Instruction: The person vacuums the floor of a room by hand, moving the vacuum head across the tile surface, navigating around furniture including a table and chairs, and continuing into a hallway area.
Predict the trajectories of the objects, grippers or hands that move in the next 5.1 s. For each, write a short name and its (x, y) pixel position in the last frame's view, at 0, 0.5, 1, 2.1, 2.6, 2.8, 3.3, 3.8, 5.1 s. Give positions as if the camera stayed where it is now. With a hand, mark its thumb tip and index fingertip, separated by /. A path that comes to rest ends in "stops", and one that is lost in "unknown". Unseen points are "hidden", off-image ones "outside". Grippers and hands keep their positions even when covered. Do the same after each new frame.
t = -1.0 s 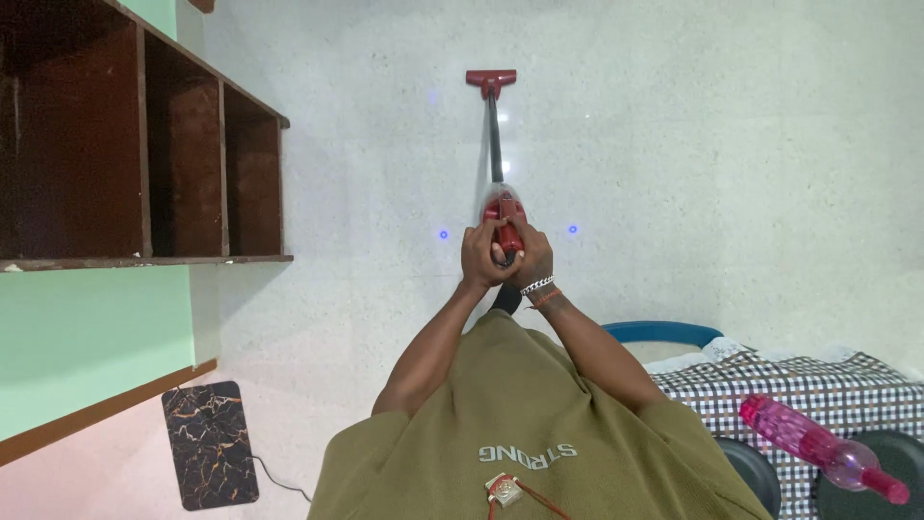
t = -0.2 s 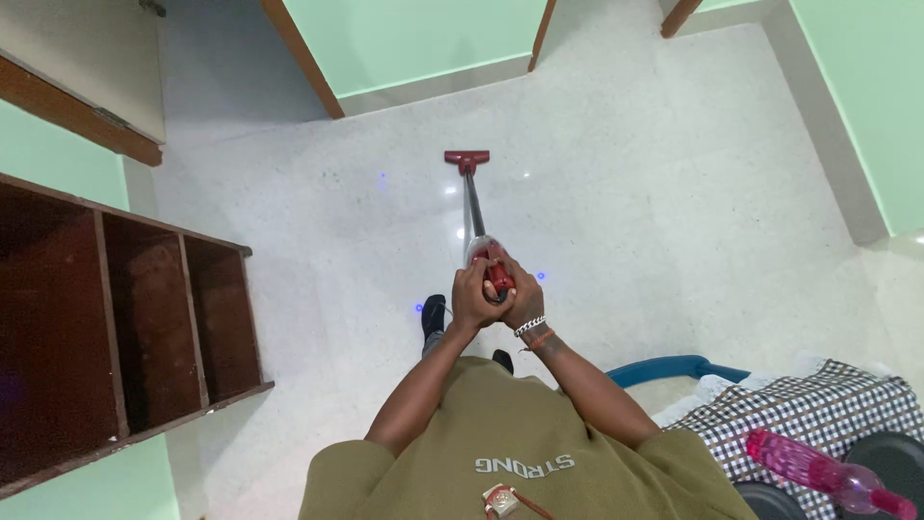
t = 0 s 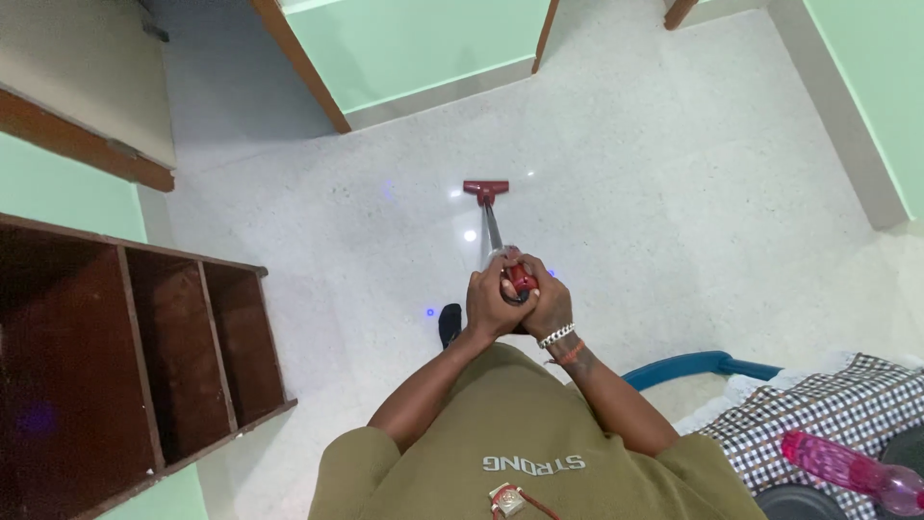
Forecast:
red stick vacuum cleaner: (498, 251) (504, 213) (513, 233) (659, 166) (719, 128) (731, 90) outside outside outside
left hand: (535, 295)/(516, 263) (528, 277)/(519, 235) (541, 301)/(544, 254) (688, 235)/(684, 188) (732, 190)/(736, 150) (748, 147)/(749, 112) (799, 37)/(788, 15) (788, 16)/outside outside
right hand: (506, 284)/(520, 256) (498, 262)/(521, 238) (509, 273)/(551, 252) (644, 223)/(670, 201) (697, 173)/(726, 161) (714, 128)/(741, 122) (780, 1)/(794, 9) outside outside

